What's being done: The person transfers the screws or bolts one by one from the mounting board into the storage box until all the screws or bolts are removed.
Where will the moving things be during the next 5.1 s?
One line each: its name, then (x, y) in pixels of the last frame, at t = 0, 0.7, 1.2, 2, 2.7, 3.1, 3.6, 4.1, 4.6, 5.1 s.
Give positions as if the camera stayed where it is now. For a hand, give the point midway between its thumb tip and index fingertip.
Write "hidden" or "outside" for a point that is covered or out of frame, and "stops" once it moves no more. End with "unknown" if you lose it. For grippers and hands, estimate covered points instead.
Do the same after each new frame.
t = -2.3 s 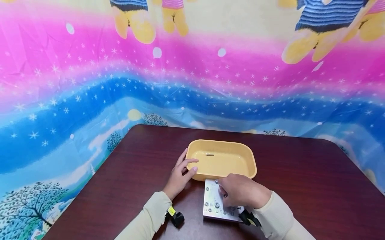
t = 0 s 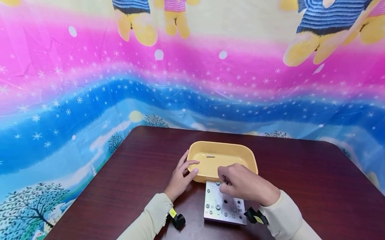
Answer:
short thick silver bolt: hidden (230, 174) (231, 166) stops
right hand: (227, 185) (230, 174) (234, 169) (234, 168) (230, 168) (230, 167) (230, 166) stops

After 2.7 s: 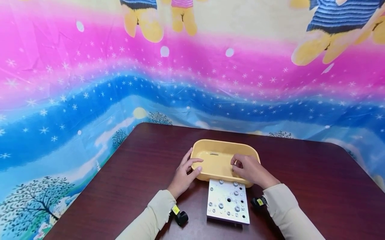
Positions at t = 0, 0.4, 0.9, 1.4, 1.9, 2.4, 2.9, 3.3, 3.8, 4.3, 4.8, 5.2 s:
right hand: (234, 167) (234, 167) (234, 165) (233, 165) (234, 163) (233, 164) (229, 193) (232, 205) (233, 214) stops

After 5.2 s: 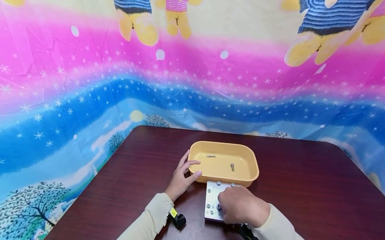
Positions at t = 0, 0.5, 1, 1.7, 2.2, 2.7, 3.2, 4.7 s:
thin silver screw: hidden hidden hidden (228, 200) (228, 188) (228, 177) (229, 167) (229, 165)
right hand: (232, 216) (232, 216) (231, 214) (235, 203) (232, 194) (229, 186) (227, 170) (232, 163)

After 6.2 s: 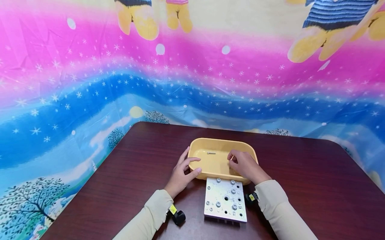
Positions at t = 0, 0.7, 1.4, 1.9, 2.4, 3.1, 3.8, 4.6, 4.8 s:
right hand: (231, 161) (232, 161) (230, 157) (226, 164) (222, 187) (214, 211) stops

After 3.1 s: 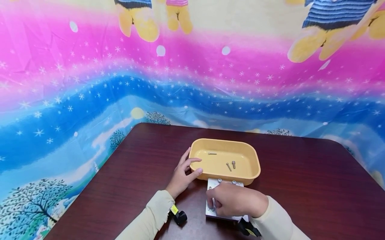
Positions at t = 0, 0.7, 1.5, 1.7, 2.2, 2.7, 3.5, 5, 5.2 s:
thin silver screw: (212, 209) hidden hidden hidden hidden hidden hidden (222, 189) (227, 181)
right hand: (216, 211) (216, 212) (217, 213) (217, 213) (216, 213) (217, 213) (215, 211) (229, 187) (234, 180)

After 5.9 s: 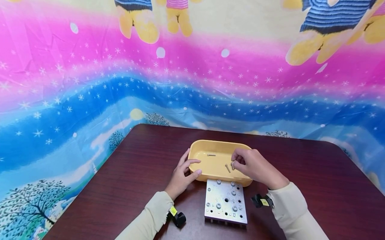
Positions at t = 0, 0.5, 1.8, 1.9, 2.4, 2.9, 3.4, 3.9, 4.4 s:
right hand: (236, 164) (237, 164) (238, 167) (238, 167) (238, 166) (239, 165) (237, 163) (231, 165) (226, 177)

